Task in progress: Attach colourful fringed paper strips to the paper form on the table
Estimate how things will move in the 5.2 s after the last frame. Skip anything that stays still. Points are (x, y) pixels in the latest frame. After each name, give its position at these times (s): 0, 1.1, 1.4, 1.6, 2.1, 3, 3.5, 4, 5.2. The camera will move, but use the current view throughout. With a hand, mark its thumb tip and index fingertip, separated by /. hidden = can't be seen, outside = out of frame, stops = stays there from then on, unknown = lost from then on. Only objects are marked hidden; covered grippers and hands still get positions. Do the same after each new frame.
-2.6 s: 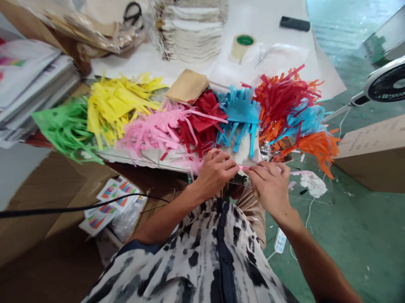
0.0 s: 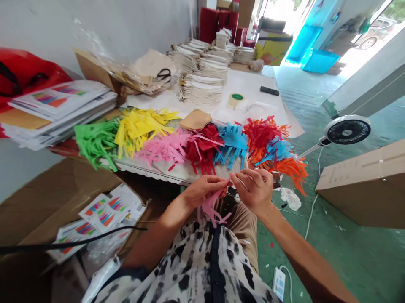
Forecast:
pink fringed paper strip: (214, 203) (212, 177) (205, 172) (202, 168) (197, 177) (187, 201) (183, 196) (192, 197) (265, 118)
left hand: (229, 184)/(230, 187) (219, 160)/(215, 161) (214, 160)/(211, 162) (206, 157)/(204, 159) (204, 158)/(203, 160) (203, 183)/(203, 183) (203, 186)/(202, 186) (213, 191)/(208, 186) (171, 144)/(172, 141)
right hand: (238, 180)/(229, 179) (227, 129)/(226, 132) (224, 119)/(229, 117) (225, 120)/(228, 116) (229, 104)/(227, 108) (210, 181)/(205, 180) (205, 185)/(204, 186) (215, 188)/(215, 187) (254, 133)/(251, 125)

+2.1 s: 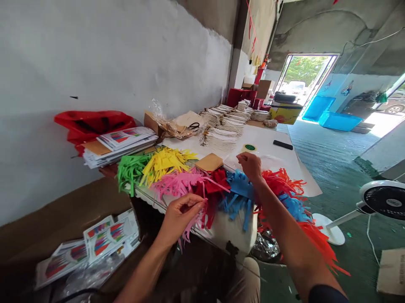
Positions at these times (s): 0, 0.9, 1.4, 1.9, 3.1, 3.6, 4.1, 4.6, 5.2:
pink fringed paper strip: (193, 221) (188, 238) (186, 234) (192, 239) (279, 171) (273, 177) stops
pink fringed paper strip: hidden hidden hidden hidden hidden hidden (182, 184) (179, 180) (172, 171)
left hand: (205, 202)/(204, 204) (198, 229)/(198, 229) (197, 232)/(197, 232) (206, 240)/(203, 233) (184, 181)/(185, 179) (182, 178)/(181, 175) (176, 171)/(177, 174) (176, 167)/(177, 169) (173, 164)/(177, 168)
right hand: (238, 155)/(237, 158) (204, 228)/(200, 226) (199, 232)/(198, 232) (208, 238)/(209, 237) (262, 184)/(259, 175) (189, 173)/(191, 175) (186, 174)/(187, 174) (181, 168)/(180, 163) (178, 172)/(175, 160)

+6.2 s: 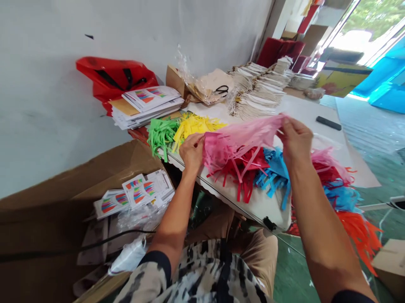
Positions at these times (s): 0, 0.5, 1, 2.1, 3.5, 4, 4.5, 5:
pink fringed paper strip: (244, 139) (320, 165) (299, 212) (282, 223) (271, 208) (281, 212) (284, 213) (270, 203)
left hand: (204, 137)/(207, 136) (285, 178)/(279, 156) (310, 219)/(304, 206) (277, 228)/(285, 203) (263, 199)/(258, 199) (272, 210)/(281, 210) (276, 234)/(282, 222) (247, 179)/(239, 182)
right hand: (283, 118)/(282, 118) (331, 177)/(336, 160) (310, 224)/(318, 209) (288, 207)/(289, 210) (285, 211)/(287, 218) (285, 211)/(286, 218) (309, 238)/(299, 220) (287, 227)/(284, 220)

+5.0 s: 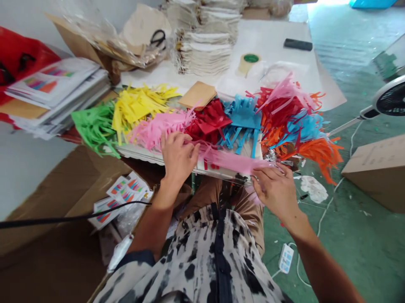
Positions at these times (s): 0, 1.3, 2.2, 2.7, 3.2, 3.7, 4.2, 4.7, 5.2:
pink fringed paper strip: (233, 162) (242, 169) (242, 167) (249, 169) (243, 165) (243, 165) (235, 164) (246, 165) (243, 164)
left hand: (203, 147)/(197, 153) (230, 164)/(224, 167) (220, 166)/(230, 170) (241, 170)/(243, 171) (235, 164)/(230, 164) (233, 160)/(231, 157) (213, 158)/(218, 162) (241, 163)/(239, 164) (232, 159)/(226, 157)
right hand: (254, 177)/(251, 172) (255, 168)/(258, 172) (265, 181)/(256, 174) (257, 173)/(257, 172) (256, 168)/(257, 170) (257, 166)/(258, 165) (261, 172)/(257, 168) (252, 166)/(251, 166) (258, 165)/(258, 167)

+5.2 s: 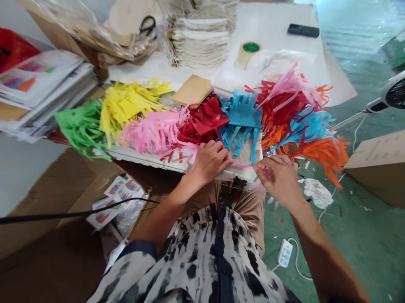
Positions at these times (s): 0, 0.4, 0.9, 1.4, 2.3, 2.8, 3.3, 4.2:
pink fringed paper strip: (242, 167) (243, 166) (237, 167) (233, 176) (232, 201) (216, 182) (207, 169) (222, 193)
left hand: (231, 161)/(224, 159) (234, 169)/(239, 167) (236, 169)/(230, 172) (244, 184)/(234, 178) (246, 186)/(237, 186) (228, 157)/(224, 159) (208, 144)/(207, 144) (236, 175)/(234, 170)
right hand: (258, 168)/(259, 169) (257, 170)/(249, 166) (246, 167)/(244, 174) (255, 170)/(246, 170) (244, 171)/(243, 181) (245, 73)/(242, 76) (241, 81)/(240, 82) (238, 168)/(233, 166)

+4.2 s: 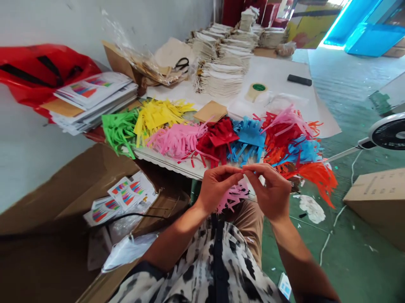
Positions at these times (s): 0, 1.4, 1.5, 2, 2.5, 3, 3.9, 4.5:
pink fringed paper strip: (232, 191) (239, 184) (240, 185) (241, 190) (247, 193) (268, 152) (270, 124) (270, 124)
left hand: (246, 175)/(244, 173) (253, 182)/(250, 179) (254, 182)/(250, 180) (257, 182)/(252, 182) (256, 190)/(252, 195) (244, 185)/(240, 186) (173, 135)/(177, 138) (145, 121)/(149, 120)
right hand: (248, 171)/(244, 169) (256, 179)/(253, 180) (257, 178)/(255, 178) (257, 183)/(253, 178) (269, 179)/(267, 181) (303, 136)/(287, 136) (266, 146)/(257, 141) (166, 122)/(167, 124)

